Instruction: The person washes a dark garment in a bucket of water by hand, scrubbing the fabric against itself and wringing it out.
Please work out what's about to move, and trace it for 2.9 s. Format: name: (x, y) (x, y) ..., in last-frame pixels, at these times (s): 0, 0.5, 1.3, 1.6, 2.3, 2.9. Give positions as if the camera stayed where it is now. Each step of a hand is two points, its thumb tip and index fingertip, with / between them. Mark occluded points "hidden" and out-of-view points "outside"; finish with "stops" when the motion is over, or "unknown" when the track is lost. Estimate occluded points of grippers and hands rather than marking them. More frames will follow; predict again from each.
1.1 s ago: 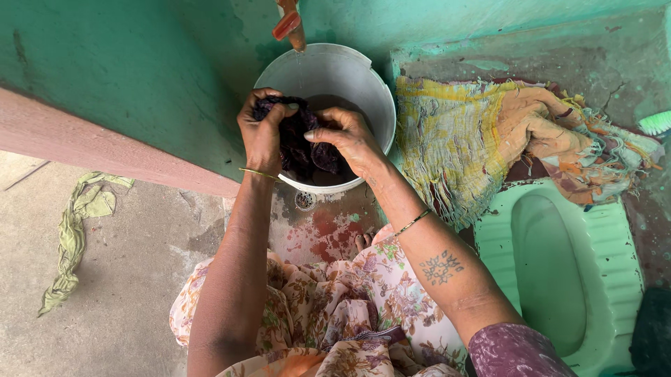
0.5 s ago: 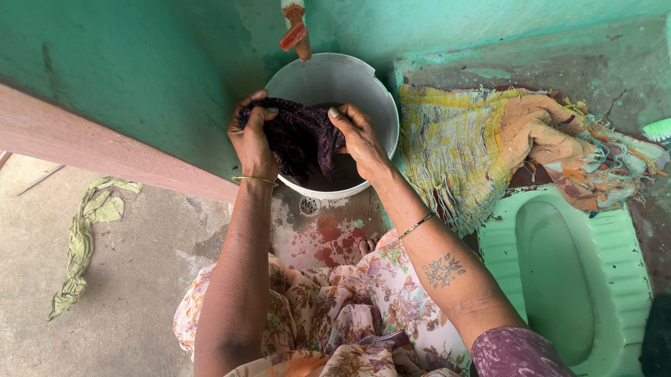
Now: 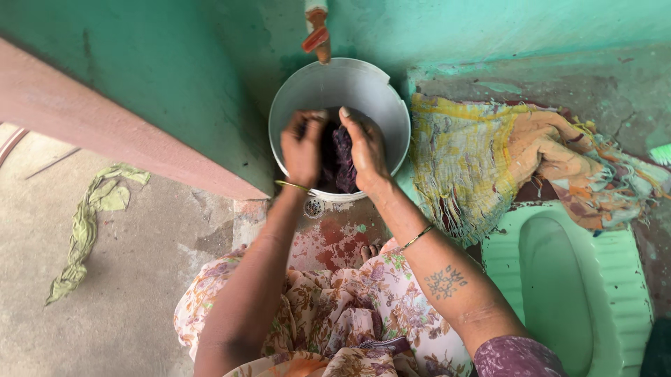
dark purple wet garment: (337, 154) (340, 158) (314, 152) (324, 143) (340, 124) (363, 129)
left hand: (320, 120)/(322, 120) (328, 133)/(327, 154) (274, 121)/(275, 122) (315, 116)/(315, 122) (336, 102)/(335, 110) (368, 117)/(364, 122)
right hand: (347, 114)/(337, 116) (346, 121)/(342, 137) (332, 133)/(328, 131) (332, 128)/(335, 148) (363, 115)/(347, 119) (378, 101)/(365, 118)

